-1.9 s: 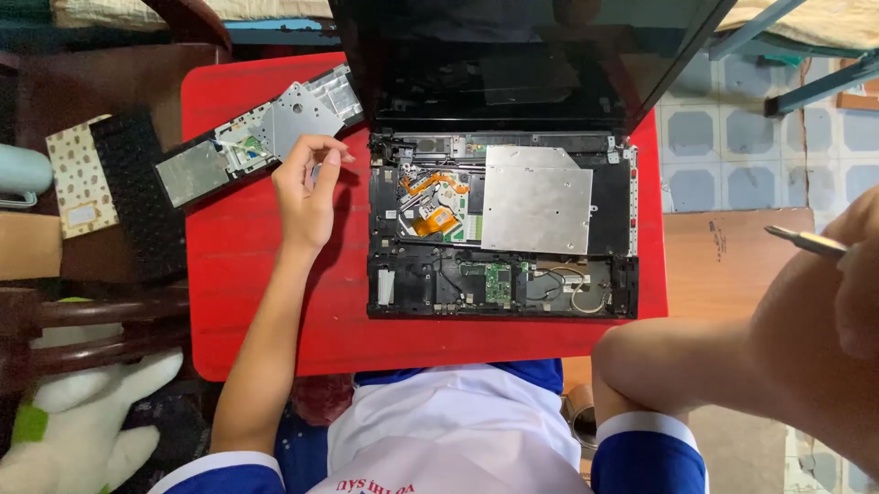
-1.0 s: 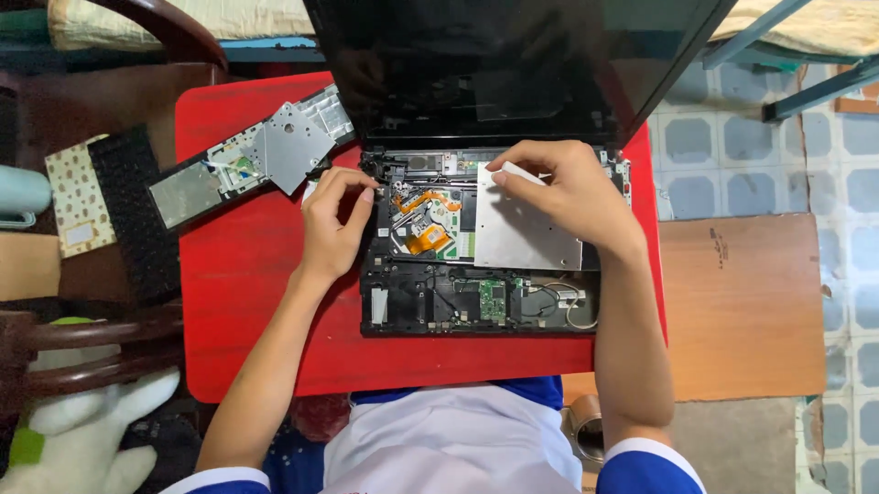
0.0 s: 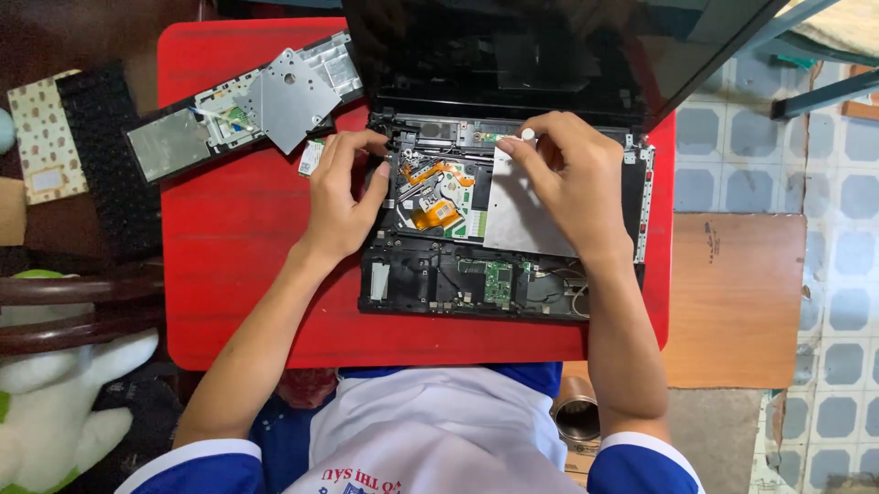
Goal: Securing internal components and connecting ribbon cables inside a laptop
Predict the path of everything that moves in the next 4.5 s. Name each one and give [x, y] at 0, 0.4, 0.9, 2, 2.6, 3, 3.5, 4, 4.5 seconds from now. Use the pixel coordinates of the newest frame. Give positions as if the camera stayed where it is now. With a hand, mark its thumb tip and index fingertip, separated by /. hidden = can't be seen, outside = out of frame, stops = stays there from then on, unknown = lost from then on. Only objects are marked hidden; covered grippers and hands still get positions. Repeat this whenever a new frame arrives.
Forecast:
small silver screwdriver: [527, 136] [547, 135] [551, 147] [547, 156] [538, 153] [525, 158] [510, 164] [502, 164] [497, 164]
left hand: [385, 160]/[385, 144] [395, 169]/[401, 164] [394, 170]/[401, 169] [361, 150]/[366, 144] [371, 163]/[367, 147] [417, 208]/[421, 171] [435, 219]/[441, 185] [443, 217]/[451, 181] [442, 217]/[449, 174]
right hand: [501, 138]/[519, 136] [510, 133]/[538, 141] [524, 136]/[550, 150] [520, 139]/[533, 129] [516, 149]/[512, 131] [508, 149]/[503, 134] [486, 151]/[490, 141] [478, 149]/[480, 143] [478, 156]/[475, 142]

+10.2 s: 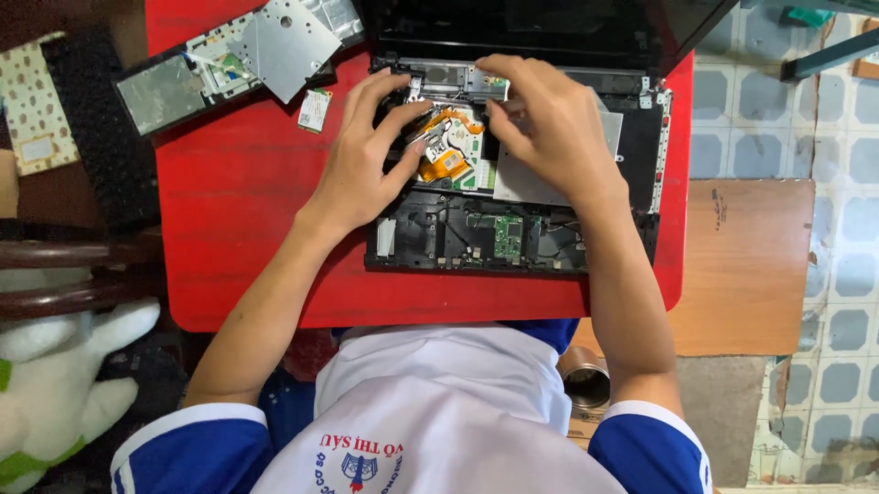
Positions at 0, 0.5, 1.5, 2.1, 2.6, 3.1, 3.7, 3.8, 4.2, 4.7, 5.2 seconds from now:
small silver screwdriver: [508, 106] [514, 103] [496, 77] [492, 73] [498, 81] [492, 75] [488, 75] stops
left hand: [421, 138]/[426, 103] [421, 135]/[428, 104] [417, 122]/[427, 98] stops
right hand: [494, 99]/[483, 65] [490, 92]/[487, 69] [496, 85]/[486, 73] [498, 77]/[487, 75] [496, 91]/[483, 56] [495, 85]/[481, 68] [495, 85]/[484, 81] stops

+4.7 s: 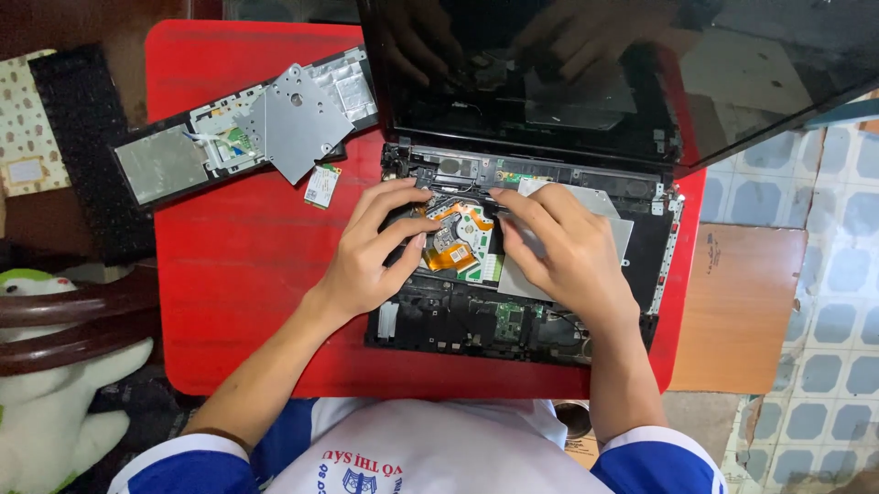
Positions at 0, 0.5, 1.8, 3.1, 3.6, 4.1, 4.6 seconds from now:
left hand: [422, 230]/[439, 224] [424, 231]/[440, 224] [422, 229]/[437, 222] [421, 228]/[437, 223] [439, 484]/[447, 482] [422, 484]/[412, 492] [421, 487]/[415, 485]

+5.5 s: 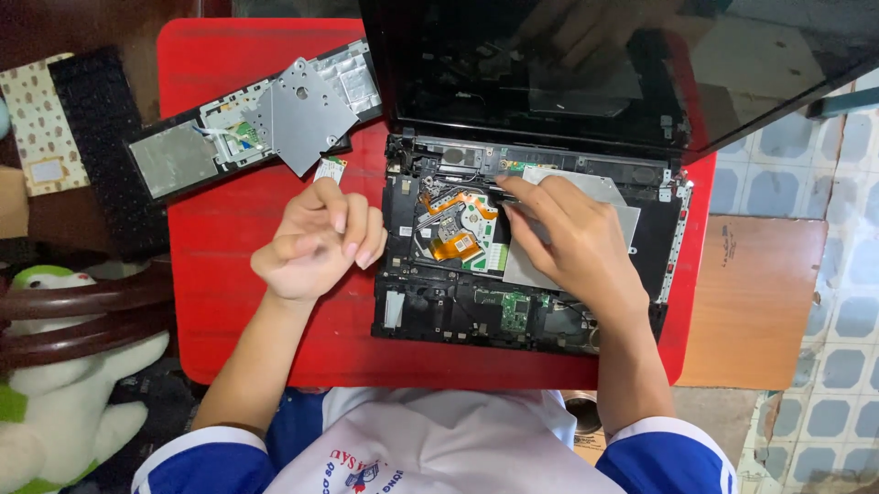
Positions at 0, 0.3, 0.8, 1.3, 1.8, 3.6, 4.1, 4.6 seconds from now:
small silver screwdriver: [504, 195] [504, 193] [502, 193] [505, 191] [506, 195] [509, 183] [480, 186] [490, 193]
left hand: [319, 245]/[334, 230] [334, 247]/[350, 234] [426, 228]/[435, 230] [411, 218]/[419, 221] [419, 217]/[427, 221] unknown
right hand: [511, 205]/[498, 186] [510, 206]/[498, 181] [510, 205]/[498, 186] [509, 206]/[497, 176] [513, 204]/[502, 188] [504, 195]/[504, 178] [480, 199]/[479, 181] [494, 207]/[485, 183]

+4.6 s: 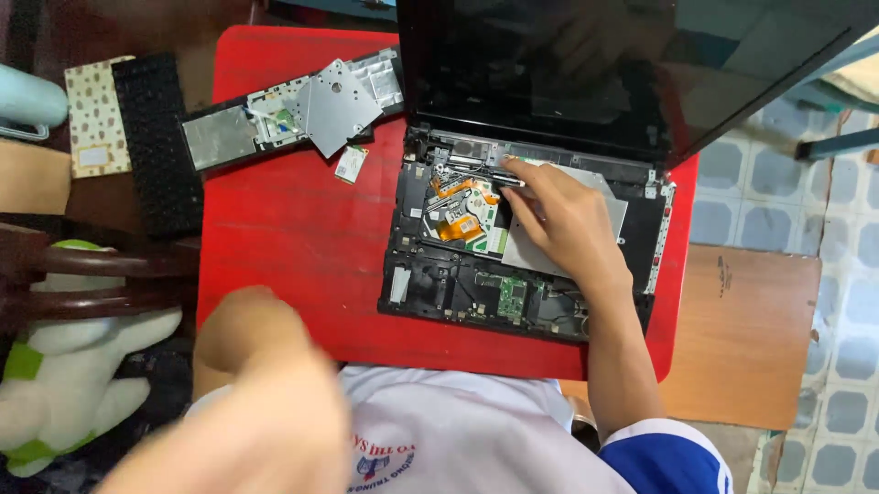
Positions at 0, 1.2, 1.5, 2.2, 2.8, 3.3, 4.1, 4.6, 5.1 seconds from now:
small silver screwdriver: [504, 177] [522, 182] [521, 174] [515, 176] [516, 174] [518, 176] [512, 178] [521, 181] [514, 177]
left hand: outside/[345, 456] [430, 207]/[442, 223] [416, 187]/[427, 204] [420, 188]/[436, 204] [427, 182]/[441, 197] stops
right hand: [506, 190]/[500, 167] [515, 184]/[509, 149] [523, 187]/[516, 162] [521, 190]/[508, 174] [518, 188]/[508, 157] [519, 187]/[510, 165] [518, 185]/[513, 184] [521, 188]/[516, 164] [521, 185]/[512, 178]

